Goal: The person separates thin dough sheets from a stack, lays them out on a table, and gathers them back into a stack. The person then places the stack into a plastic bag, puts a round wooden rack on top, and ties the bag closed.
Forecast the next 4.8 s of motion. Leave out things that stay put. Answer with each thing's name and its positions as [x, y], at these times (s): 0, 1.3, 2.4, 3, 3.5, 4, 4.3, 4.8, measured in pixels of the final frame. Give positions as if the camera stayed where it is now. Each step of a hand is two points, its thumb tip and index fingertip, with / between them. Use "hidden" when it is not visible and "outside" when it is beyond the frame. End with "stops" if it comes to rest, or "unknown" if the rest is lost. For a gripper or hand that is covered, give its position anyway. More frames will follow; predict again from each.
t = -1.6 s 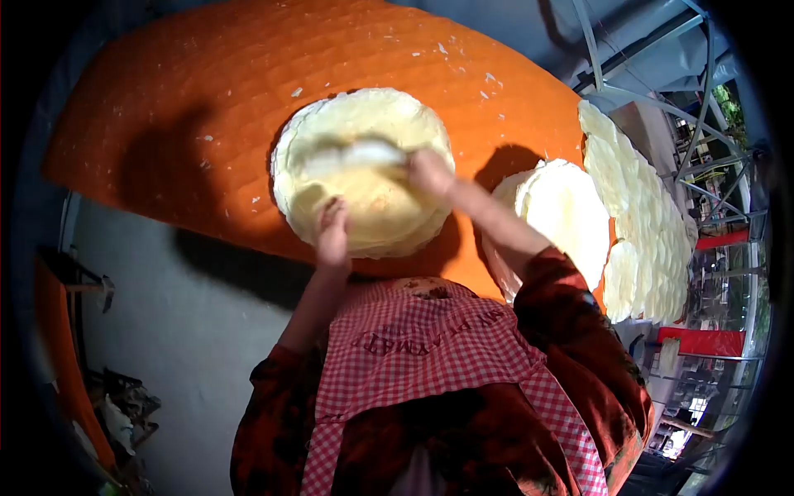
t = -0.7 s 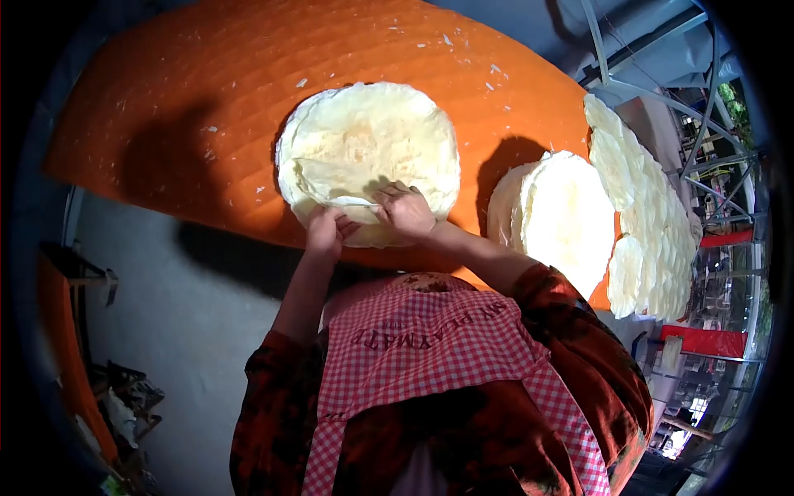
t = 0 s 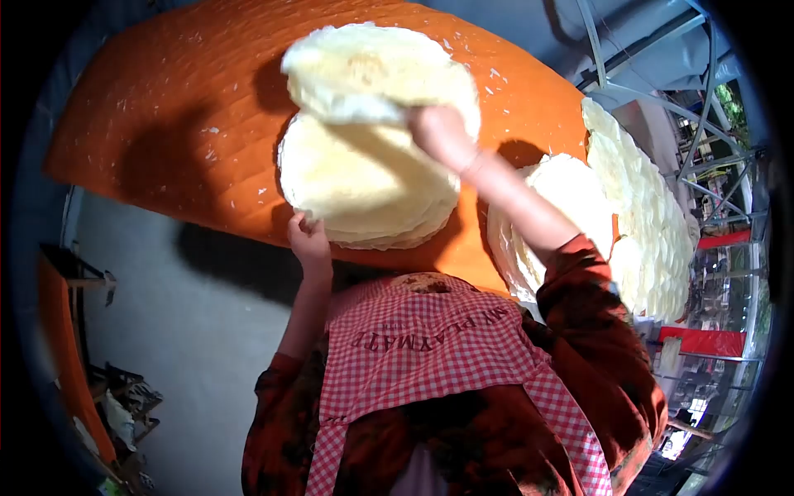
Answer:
bunch of thin round dough sheets: [376, 77] [363, 121] [365, 156] [378, 84] [398, 80] outside [370, 149] [369, 162]
left hand: [316, 218]/[305, 212] [314, 226]/[307, 224] [307, 206]/[319, 201] [306, 199]/[306, 194] [321, 198]/[317, 192] [327, 216]/[323, 205] [328, 220]/[328, 208] [335, 221]/[340, 210]
right hand: [415, 124]/[402, 119] [375, 184]/[377, 174] [357, 223]/[356, 186] [413, 49]/[417, 37] [441, 22]/[445, 14] outside [396, 201]/[387, 196] [374, 242]/[373, 205]

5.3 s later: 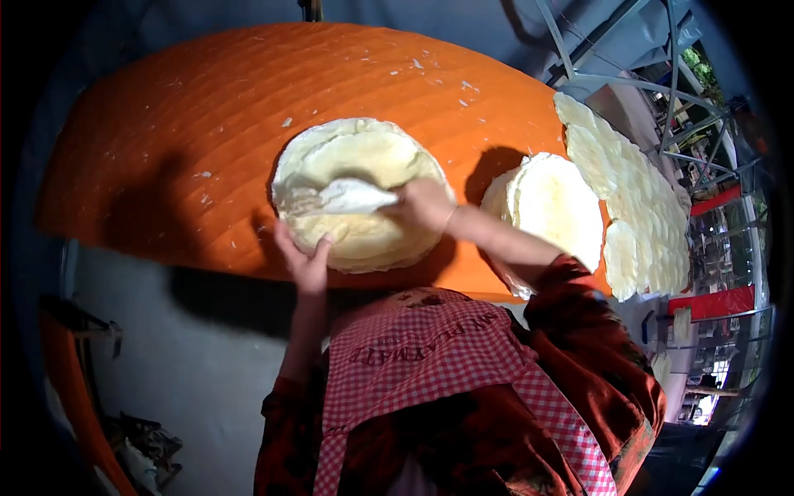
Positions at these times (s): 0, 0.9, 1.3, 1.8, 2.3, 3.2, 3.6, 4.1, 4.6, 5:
bunch of thin round dough sheets: [357, 174] [374, 182] [378, 199] [377, 198] [631, 211] [579, 242] [590, 248] [572, 239] [561, 224] [553, 220]
left hand: [326, 239]/[287, 218] [324, 222]/[320, 217] [309, 244]/[321, 240] [298, 235]/[302, 237] [546, 272]/[529, 235] [550, 278]/[540, 267] [532, 282]/[528, 290] [526, 218]/[503, 208] [543, 260]/[541, 239] [360, 259]/[350, 257]
right hand: [389, 211]/[400, 207] [443, 236]/[433, 261] [443, 175]/[424, 183] [417, 199]/[422, 181] [637, 172]/[634, 149] [581, 192]/[577, 177] [604, 196]/[605, 180] [608, 252]/[588, 244] [546, 226]/[557, 201] [435, 236]/[430, 210]

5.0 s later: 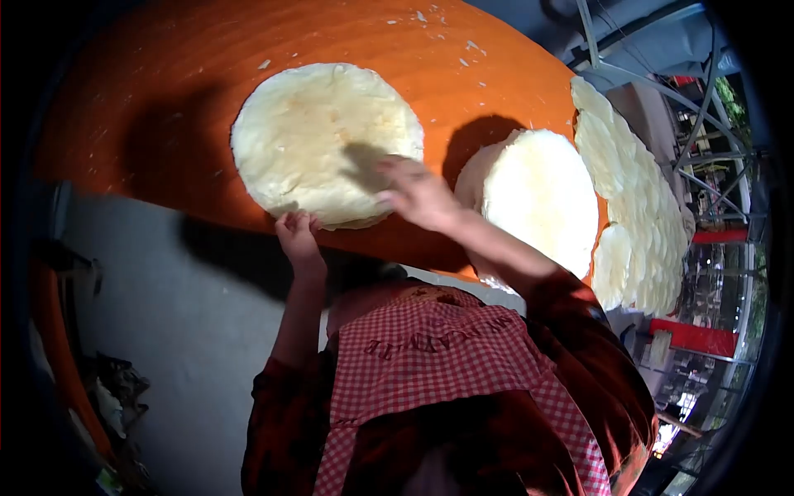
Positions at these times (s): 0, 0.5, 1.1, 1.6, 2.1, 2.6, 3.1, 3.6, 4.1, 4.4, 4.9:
bunch of thin round dough sheets: [326, 144] [327, 127] [325, 129] [323, 134] [325, 132] [286, 81] outside [321, 129] [321, 118] [326, 123] [326, 138]
left hand: [305, 213]/[296, 210] [305, 215]/[296, 210] [291, 215]/[290, 210] [286, 208]/[289, 199] [310, 205]/[310, 197] [311, 200]/[310, 196] [310, 202]/[310, 197] [305, 193]/[308, 183] [277, 221]/[276, 216] [286, 226]/[285, 219] [284, 226]/[282, 218]
right hand: [385, 198]/[383, 167] [343, 165]/[340, 159] [348, 180]/[334, 166] [345, 203]/[330, 169] [342, 179]/[328, 166] [337, 60]/[325, 56] [350, 27]/[331, 17] [340, 197]/[324, 171] [351, 175]/[337, 161] [351, 162]/[355, 152] [334, 192]/[326, 178]

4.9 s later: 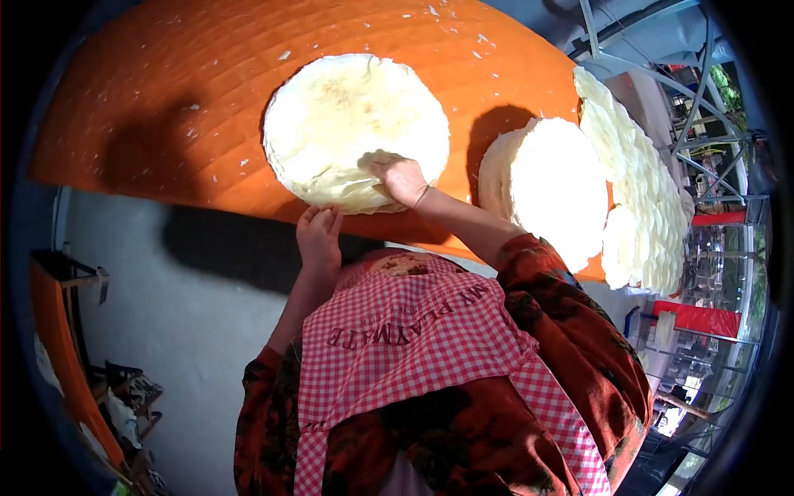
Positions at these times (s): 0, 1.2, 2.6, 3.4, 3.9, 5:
bunch of thin round dough sheets: [357, 126] [342, 33] [344, 26] [432, 136] [665, 238] [574, 165]
bunch of thin round dough sheets: hidden hidden hidden hidden [527, 173] [367, 135]
left hand: [324, 211]/[321, 204] [342, 192]/[323, 180] [282, 167]/[296, 159] [283, 172]/[284, 158] [565, 189]/[565, 163] [315, 207]/[310, 201]
right hand: [374, 177]/[365, 164] [390, 14]/[403, 13] outside [436, 134]/[445, 112] [644, 213]/[645, 203] [359, 206]/[357, 170]

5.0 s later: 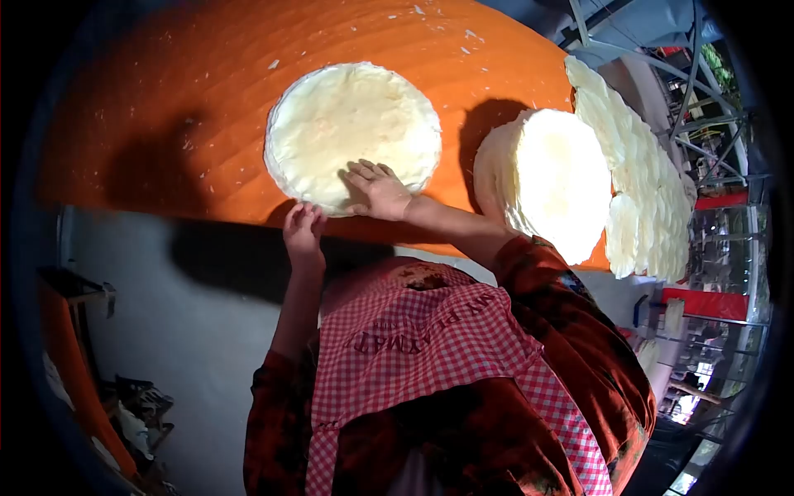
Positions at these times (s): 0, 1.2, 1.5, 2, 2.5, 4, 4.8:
bunch of thin round dough sheets: [354, 136] [359, 58] [346, 63] [354, 128] [352, 126] [350, 117] [351, 124]
left hand: [309, 211]/[304, 205] [340, 197]/[331, 188] [314, 205]/[307, 196] [314, 200]/[306, 193] [322, 221]/[316, 213] [308, 188]/[303, 182] [334, 191]/[339, 182]
right hand: [353, 207]/[348, 172] [380, 45]/[378, 44] [377, 118]/[360, 113] [377, 201]/[363, 175] [384, 189]/[374, 176] [388, 165]/[381, 158] [385, 186]/[375, 162]

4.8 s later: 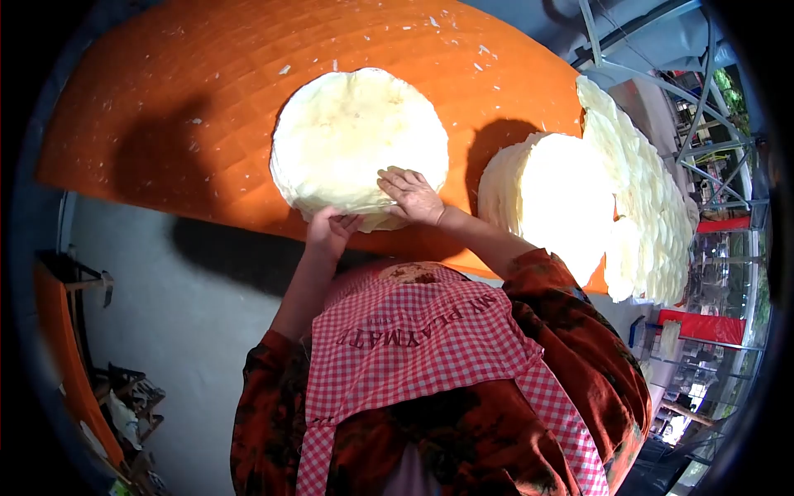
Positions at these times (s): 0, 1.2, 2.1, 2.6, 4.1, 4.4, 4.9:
bunch of thin round dough sheets: [360, 143] [357, 138] [358, 140] [378, 12] [374, 183] [507, 168] [577, 224]
left hand: [339, 207]/[344, 197] [324, 213]/[325, 207] [326, 233]/[321, 228] [316, 200]/[293, 180] [285, 206]/[309, 194] [368, 176]/[364, 156] [539, 227]/[531, 220]
right hand: [390, 204]/[381, 180] [394, 188]/[379, 172] [390, 194]/[383, 187] outside [428, 203]/[444, 181] [587, 174]/[602, 138] [604, 245]/[602, 236]

